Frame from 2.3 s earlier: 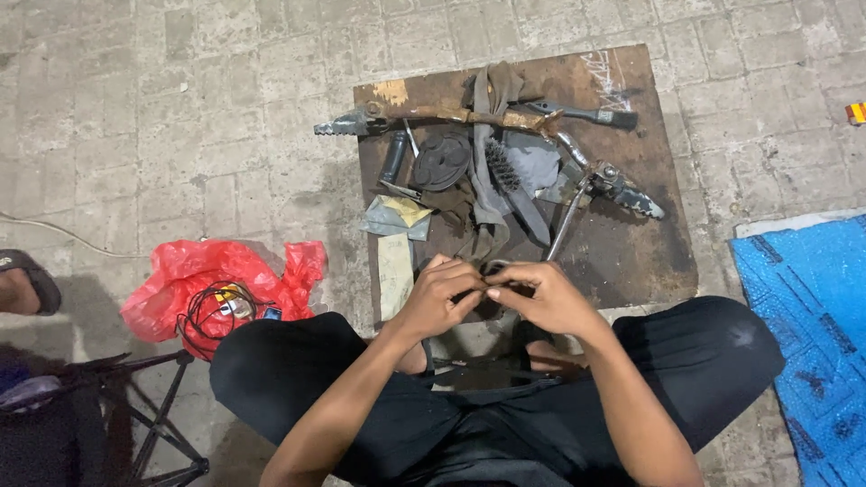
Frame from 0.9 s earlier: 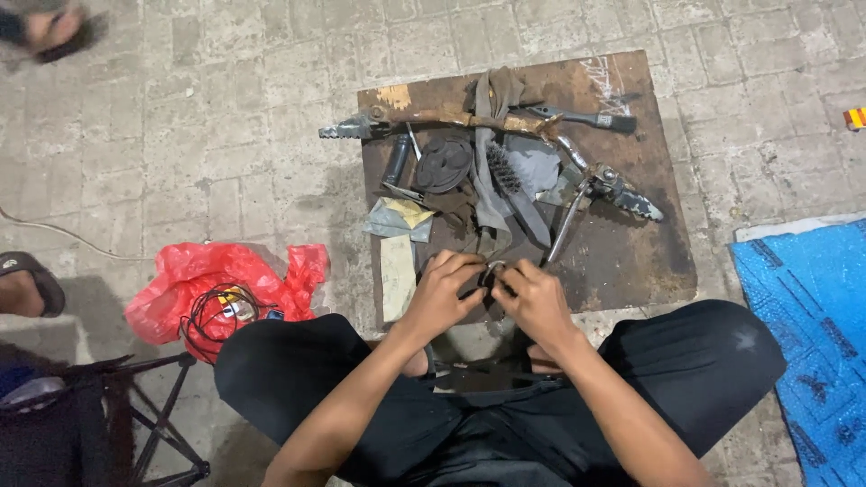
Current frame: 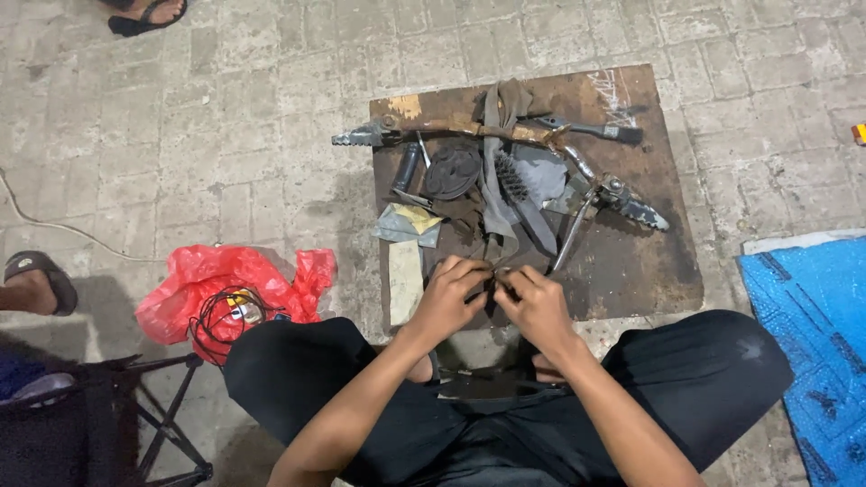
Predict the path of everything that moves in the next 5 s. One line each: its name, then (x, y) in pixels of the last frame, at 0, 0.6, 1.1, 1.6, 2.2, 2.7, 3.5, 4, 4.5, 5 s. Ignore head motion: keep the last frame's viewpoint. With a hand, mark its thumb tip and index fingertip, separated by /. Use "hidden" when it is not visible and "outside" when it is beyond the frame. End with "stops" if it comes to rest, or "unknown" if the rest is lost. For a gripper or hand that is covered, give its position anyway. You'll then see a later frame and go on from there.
left hand: (486, 292)/(492, 276) (488, 291)/(494, 275) (488, 291)/(493, 275) (488, 292)/(497, 276) (490, 291)/(498, 274) (487, 292)/(496, 262) stops
right hand: (497, 285)/(503, 290) (500, 280)/(508, 281) (503, 279)/(512, 279) (506, 275)/(515, 279) (504, 273)/(514, 274) (499, 279)/(508, 281) (499, 277)/(509, 277) (502, 274)/(510, 276) (506, 274)/(515, 273) (502, 280)/(511, 279)

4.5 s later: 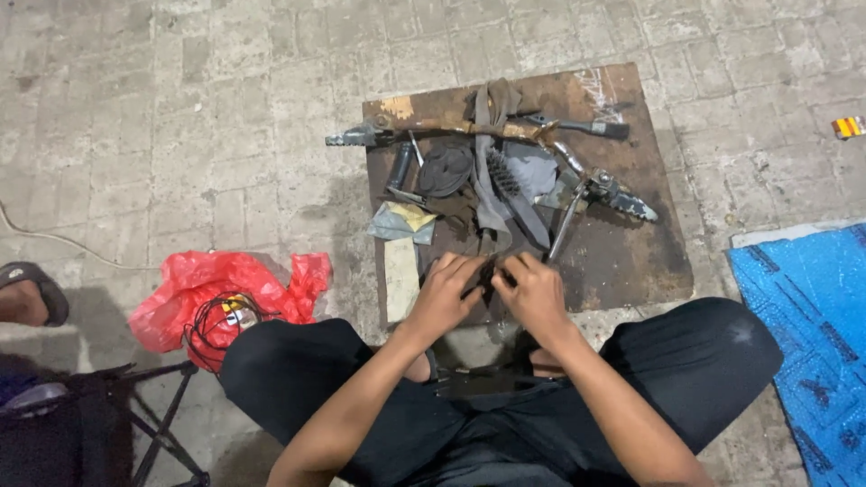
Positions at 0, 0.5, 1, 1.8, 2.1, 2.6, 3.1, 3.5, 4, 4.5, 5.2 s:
left hand: (480, 289)/(486, 258) (479, 288)/(486, 257) (482, 287)/(489, 258) (475, 281)/(488, 262) (469, 278)/(484, 271) (483, 288)/(486, 282) (482, 285)/(481, 283) stops
right hand: (495, 275)/(505, 273) (492, 280)/(501, 279) (487, 285)/(498, 285) (485, 284)/(493, 284) (486, 285)/(493, 286) (499, 284)/(507, 287) (491, 274)/(505, 282) (489, 274)/(502, 279) stops

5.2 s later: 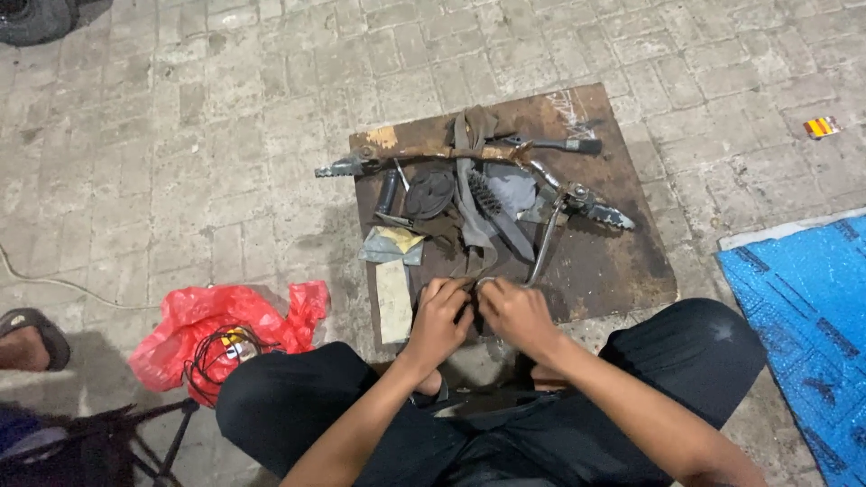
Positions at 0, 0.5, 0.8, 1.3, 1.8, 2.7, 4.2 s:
left hand: (471, 303)/(471, 303) (470, 302)/(471, 300) (470, 302)/(470, 301) (471, 303)/(469, 303) (470, 301)/(469, 302) (469, 301)/(468, 302) (461, 287)/(466, 276)

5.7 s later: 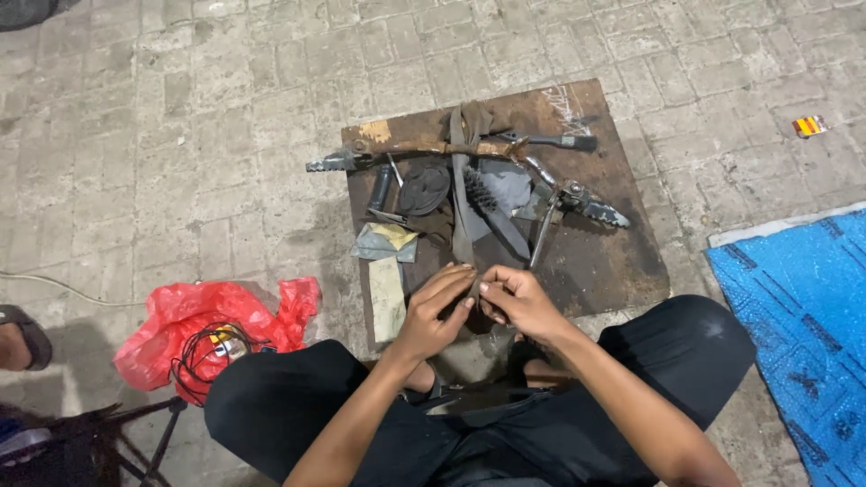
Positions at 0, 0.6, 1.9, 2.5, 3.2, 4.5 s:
left hand: (474, 298)/(476, 274) (438, 276)/(439, 268) (458, 290)/(466, 288) (458, 297)/(463, 298) (455, 291)/(449, 295) (464, 294)/(474, 286)
right hand: (479, 285)/(479, 292) (499, 272)/(495, 275) (485, 289)/(477, 274) (483, 287)/(478, 276) (480, 286)/(479, 282) (491, 289)/(492, 290)

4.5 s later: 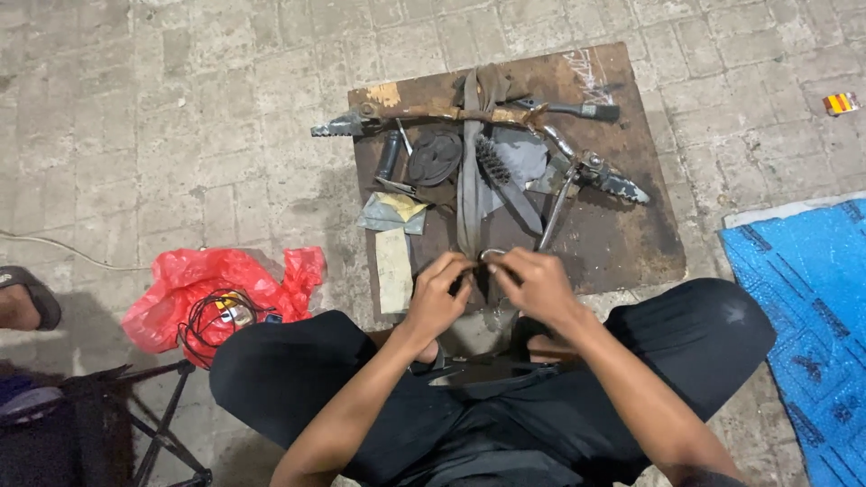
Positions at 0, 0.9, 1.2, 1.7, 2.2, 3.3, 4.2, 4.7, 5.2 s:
left hand: (467, 274)/(477, 266) (475, 269)/(482, 261) (482, 257)/(485, 250) (477, 270)/(482, 259) (474, 278)/(471, 261) stops
right hand: (495, 269)/(496, 270) (506, 254)/(501, 251) (505, 255)/(502, 251) (508, 257)/(508, 254) (485, 266)/(487, 266) (493, 247)/(490, 252) (501, 244)/(498, 249) (491, 248)/(487, 254) (488, 254)/(495, 261)

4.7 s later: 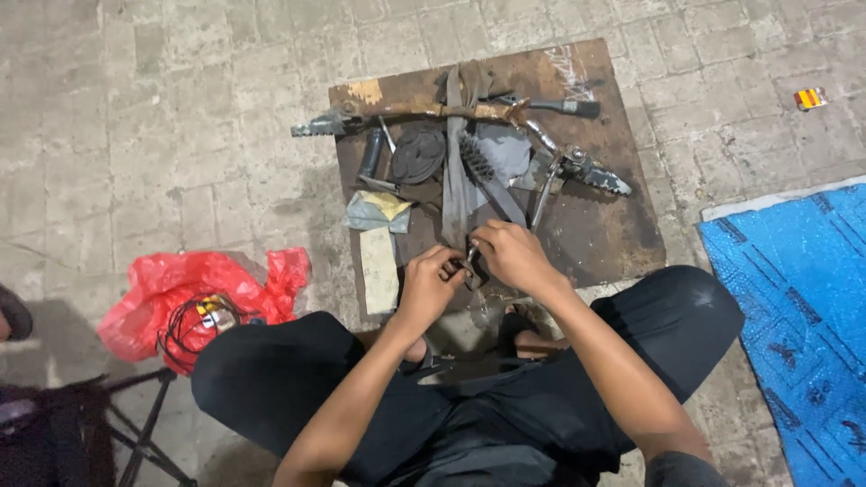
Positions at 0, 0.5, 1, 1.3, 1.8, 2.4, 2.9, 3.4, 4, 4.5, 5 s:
right hand: (480, 240)/(476, 246) (476, 246)/(483, 253) (476, 239)/(484, 250) (472, 245)/(482, 256) (486, 232)/(482, 237) (477, 241)/(477, 251) (477, 247)/(487, 261) (479, 243)/(484, 252) (491, 234)/(486, 236) (490, 239)/(484, 241) (497, 241)/(490, 242)

